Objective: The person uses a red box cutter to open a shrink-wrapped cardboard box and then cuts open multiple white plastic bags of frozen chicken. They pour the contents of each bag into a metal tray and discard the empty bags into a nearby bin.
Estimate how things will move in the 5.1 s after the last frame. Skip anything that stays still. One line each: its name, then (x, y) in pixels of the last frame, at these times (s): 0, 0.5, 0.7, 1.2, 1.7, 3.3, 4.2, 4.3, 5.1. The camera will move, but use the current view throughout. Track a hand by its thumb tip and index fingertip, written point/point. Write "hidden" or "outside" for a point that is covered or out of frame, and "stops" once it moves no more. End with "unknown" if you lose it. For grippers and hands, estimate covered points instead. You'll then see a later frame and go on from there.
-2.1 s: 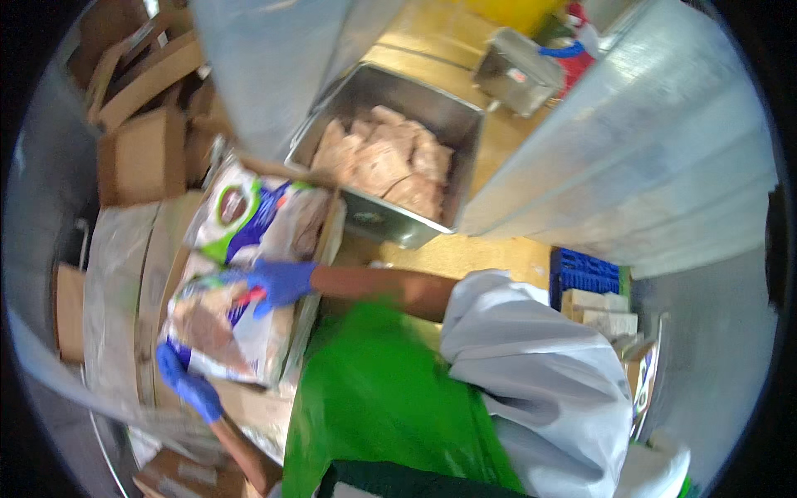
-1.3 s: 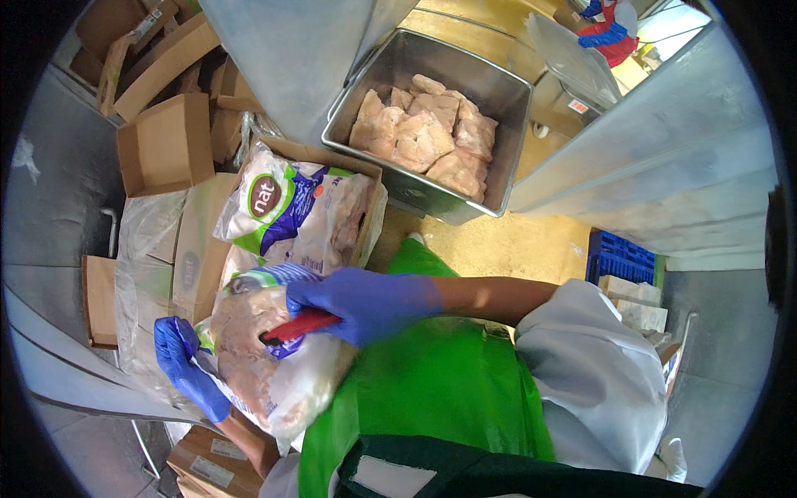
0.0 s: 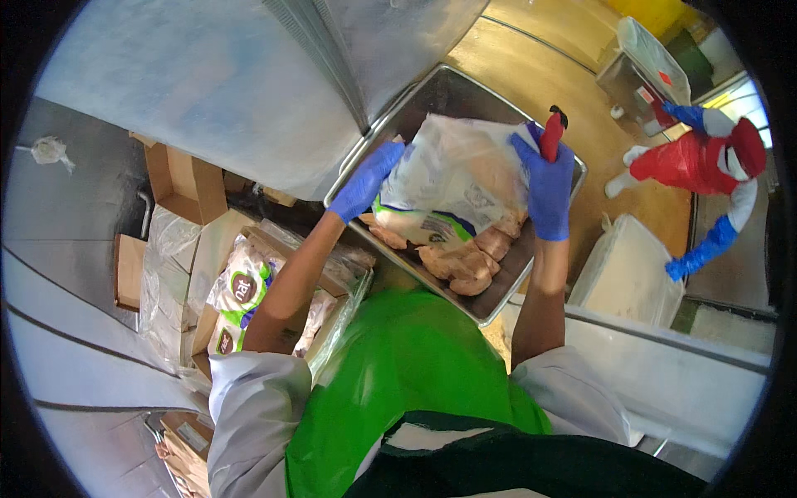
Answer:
red box cutter: (552, 134) (530, 163) (557, 133) (660, 53) (617, 107) (332, 127) (265, 236) (252, 243) (224, 271)
white plastic chicken bag: (451, 178) (468, 193) (478, 175) (514, 109) (509, 111) (383, 194) (344, 476) (347, 474) (345, 484)
left hand: (402, 151)/(408, 149) (447, 172)/(423, 168) (469, 170)/(444, 155) (430, 174)/(457, 180) (447, 146)/(466, 145) (396, 199)/(365, 150) (351, 467)/(348, 467) (352, 464)/(350, 464) (331, 465)/(333, 462)
right hand: (518, 141)/(522, 134) (494, 167)/(497, 157) (519, 130)/(521, 125) (618, 23)/(603, 7) (605, 98)/(589, 105) (336, 166)/(338, 166) (274, 253)/(281, 243) (265, 261)/(273, 251) (238, 282)/(246, 274)

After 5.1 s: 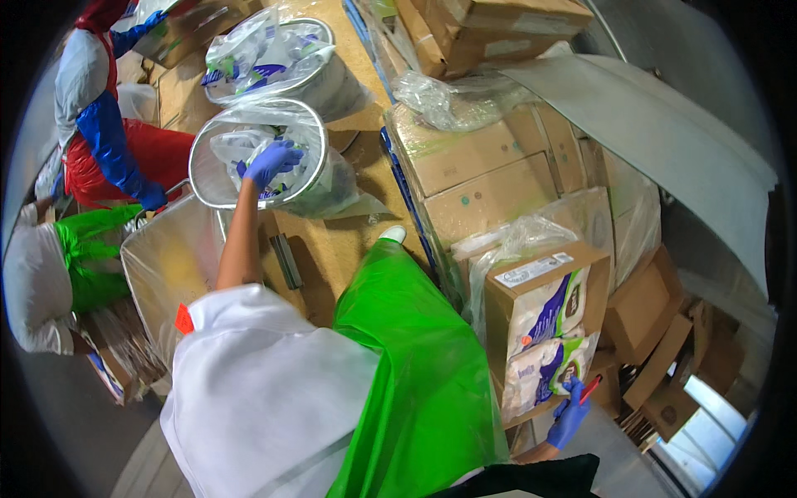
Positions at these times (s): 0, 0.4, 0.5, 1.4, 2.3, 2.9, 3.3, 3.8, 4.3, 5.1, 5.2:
red box cutter: (589, 390) (565, 405) (561, 408) (569, 352) (532, 373) (490, 436) (510, 415) (539, 382) stops
white plastic chicken bag: (259, 159) (258, 168) (266, 160) (355, 233) stops
white plastic chicken bag: (548, 373) (542, 375) (538, 375) (529, 359) (529, 358) (529, 366) (534, 369) (532, 362) stops
left hand: (302, 154)/(302, 150) (308, 173)/(296, 173) (315, 166)/(302, 167) (504, 226)/(496, 205) (575, 337)/(575, 317) (575, 347)/(580, 323) (532, 379)/(538, 376) (536, 367)/(536, 364) (538, 359)/(537, 357) stops
right hand: (577, 387)/(572, 386) (560, 397)/(553, 397) (557, 400)/(550, 399) (561, 360)/(563, 359) (531, 379)/(530, 376) (487, 445)/(486, 446) (503, 426)/(504, 426) (534, 395)/(538, 392) (525, 391)/(527, 385) stops

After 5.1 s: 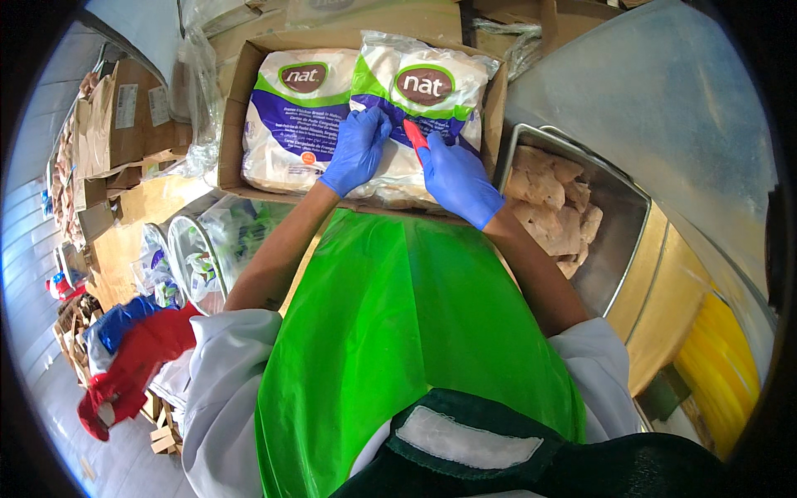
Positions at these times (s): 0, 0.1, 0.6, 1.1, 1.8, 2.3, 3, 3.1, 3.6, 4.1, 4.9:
red box cutter: (415, 134) (414, 136) (427, 153) (468, 179) (443, 157) (480, 182) (508, 211) (507, 211) (482, 203) (448, 149) (486, 204)
left hand: (385, 125)/(382, 125) (386, 125)/(383, 125) (387, 126)/(388, 129) (411, 157)/(418, 145) (407, 155)/(410, 146) (395, 163)/(409, 151) (423, 157)/(432, 148) (425, 163)/(437, 152) (415, 160)/(438, 155) (392, 114)/(430, 123) (415, 145)/(429, 138)
right hand: (425, 154)/(435, 152) (424, 155)/(433, 154) (445, 176)/(448, 165) (466, 179)/(468, 176) (461, 177)/(460, 163) (501, 203)/(488, 183) (515, 222)/(507, 209) (513, 225)/(506, 214) (487, 215)/(481, 206) (470, 175)/(472, 159) (497, 226)/(501, 219)

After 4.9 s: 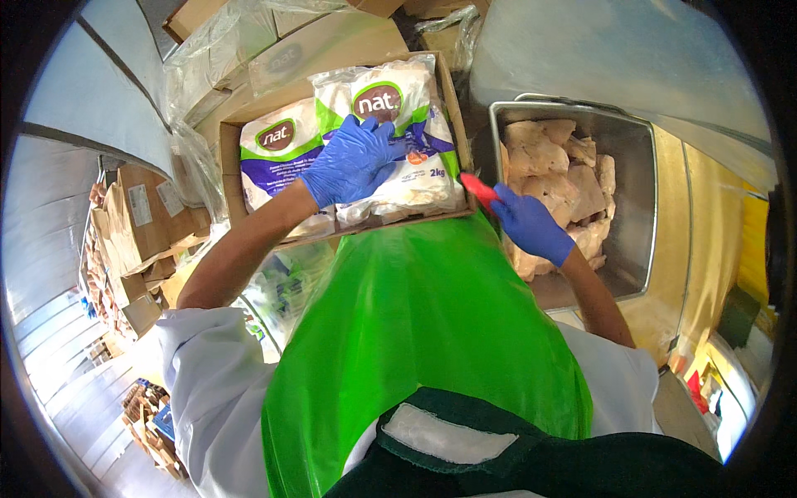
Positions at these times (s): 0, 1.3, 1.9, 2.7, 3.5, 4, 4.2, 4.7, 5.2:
red box cutter: (478, 189) (447, 180) (477, 200) (374, 120) (362, 103) (331, 73) (332, 63) (387, 114) (373, 151)
white plastic chicken bag: (386, 141) (383, 139) (384, 139) (370, 150) (370, 152) (352, 152) (345, 150) (353, 151) (356, 151)
left hand: (388, 159)/(399, 149) (405, 171)/(419, 156) (381, 172)/(393, 161) (379, 201)/(390, 187) (371, 156)/(391, 149) (385, 209)/(397, 202) (379, 219)/(392, 208) (345, 170)/(346, 159) (342, 160)/(347, 161)
right hand: (496, 205)/(499, 199) (466, 201)/(472, 193) (503, 210)/(500, 203) (361, 94)/(357, 86) (340, 78)/(335, 76) (315, 52)/(314, 48) (319, 39)/(324, 37) (383, 105)/(375, 97) (382, 129)/(387, 121)

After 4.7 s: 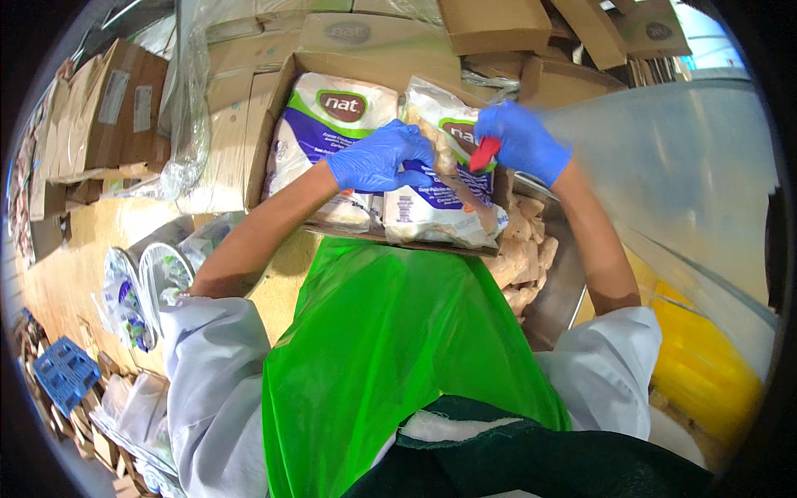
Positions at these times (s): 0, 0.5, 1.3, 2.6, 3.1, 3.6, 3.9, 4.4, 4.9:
red box cutter: (483, 154) (433, 172) (561, 135) (486, 191) (494, 268) (652, 363) (639, 426) (638, 287) (559, 195)
white plastic chicken bag: (442, 168) (448, 169) (406, 145) (450, 162) (479, 191) (596, 309) (645, 357) (599, 300) (120, 321)
left hand: (425, 180)/(428, 170) (425, 169)/(428, 173) (371, 119)/(368, 137) (391, 70)/(401, 80) (419, 70)/(424, 85) (609, 213)/(612, 212) (665, 264)/(666, 268) (572, 301)/(576, 280) (144, 316)/(128, 314)
right hand: (484, 145)/(482, 136) (454, 159)/(458, 153) (558, 146)/(559, 138) (465, 203)/(477, 182) (483, 257)/(484, 254) (640, 352)/(637, 352) (646, 420)/(646, 416) (627, 284)/(622, 275) (527, 191)/(525, 174)

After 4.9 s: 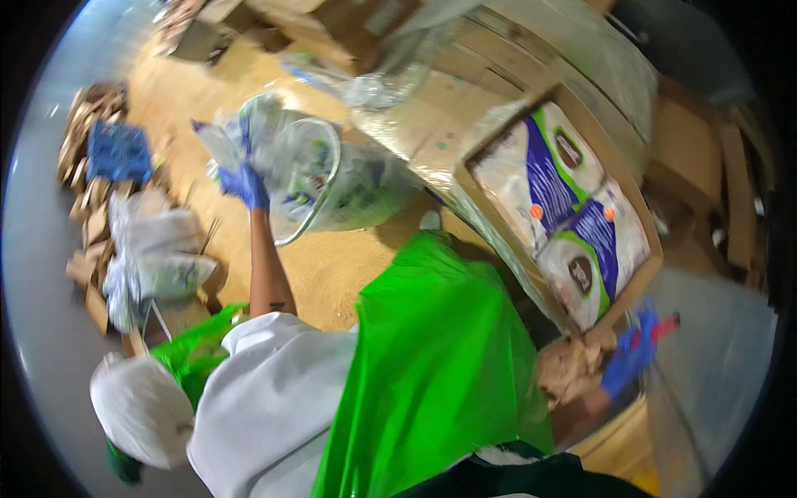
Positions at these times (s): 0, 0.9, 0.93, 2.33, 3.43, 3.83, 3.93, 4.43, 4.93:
red box cutter: (660, 330) (572, 156) (573, 151) (552, 222) (551, 222) (561, 261) (561, 274) (591, 193) (592, 136)
white plastic chicken bag: (233, 147) (296, 170) (300, 169) (335, 150) stops
white plastic chicken bag: (536, 177) (536, 177) (536, 177) (544, 180) (539, 177) (553, 182) (555, 187) (558, 182) (560, 178)
left hand: (260, 162)/(247, 149) (309, 198)/(306, 193) (310, 198)/(307, 190) (537, 192)/(557, 157) (546, 191)/(564, 189) (585, 173)/(593, 174) (586, 165)/(594, 165) (565, 220)/(580, 224) (552, 259)/(580, 265)
right hand: (644, 312)/(648, 299) (574, 169)/(577, 168) (574, 165)/(577, 164) (549, 231)/(550, 232) (548, 236)/(549, 235) (555, 280)/(562, 273) (555, 295)/(561, 284) (602, 208)/(606, 197) (611, 140)/(613, 136)

